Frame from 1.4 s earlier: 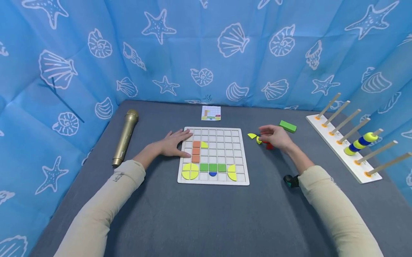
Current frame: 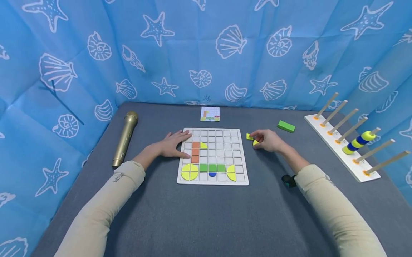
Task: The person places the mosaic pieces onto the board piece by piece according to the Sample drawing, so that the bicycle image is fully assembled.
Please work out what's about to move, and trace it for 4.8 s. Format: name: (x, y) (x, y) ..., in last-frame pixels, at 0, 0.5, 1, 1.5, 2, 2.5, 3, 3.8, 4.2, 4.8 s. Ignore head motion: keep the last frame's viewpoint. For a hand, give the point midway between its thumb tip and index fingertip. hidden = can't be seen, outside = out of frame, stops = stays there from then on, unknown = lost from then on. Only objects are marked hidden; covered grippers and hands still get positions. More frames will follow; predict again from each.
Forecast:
yellow quarter-circle tile: (256, 143) (254, 143) (251, 150) (247, 156) (242, 165) (240, 167) stops
right hand: (257, 142) (258, 143) (255, 149) (250, 157) (248, 165) (245, 166) (246, 166) (246, 166) (251, 156) (262, 138)

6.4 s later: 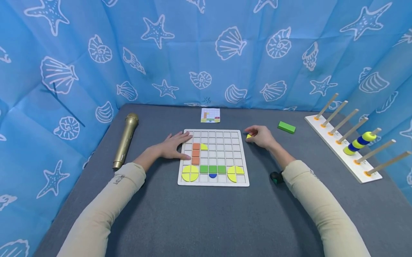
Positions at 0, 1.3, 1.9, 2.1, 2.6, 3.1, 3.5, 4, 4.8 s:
yellow quarter-circle tile: (249, 136) (247, 157) (244, 173) (243, 175) stops
right hand: (250, 136) (251, 155) (248, 172) (247, 175) (246, 176) (245, 174) (245, 173) (255, 163) (281, 139)

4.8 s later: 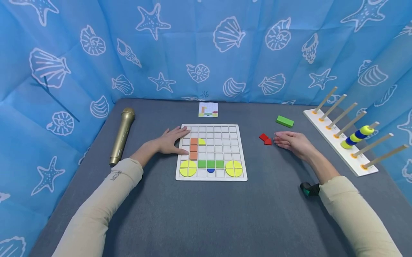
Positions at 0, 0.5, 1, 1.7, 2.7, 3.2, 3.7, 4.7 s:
red quarter-circle tile: (268, 142) (268, 142) (268, 144) (266, 143) (238, 148) (230, 152) (230, 153) (229, 157)
right hand: (280, 134) (274, 130) (271, 137) (269, 142) (242, 147) (233, 150) stops

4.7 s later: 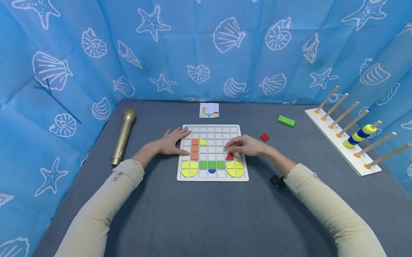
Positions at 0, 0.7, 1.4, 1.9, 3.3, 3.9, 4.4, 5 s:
red square tile: (265, 137) (265, 137) (265, 137) (269, 139) (264, 140) (248, 151) (239, 156) (237, 157)
right hand: (232, 149) (249, 126) (263, 122) (271, 128) (268, 139) (251, 148) (243, 154) unknown

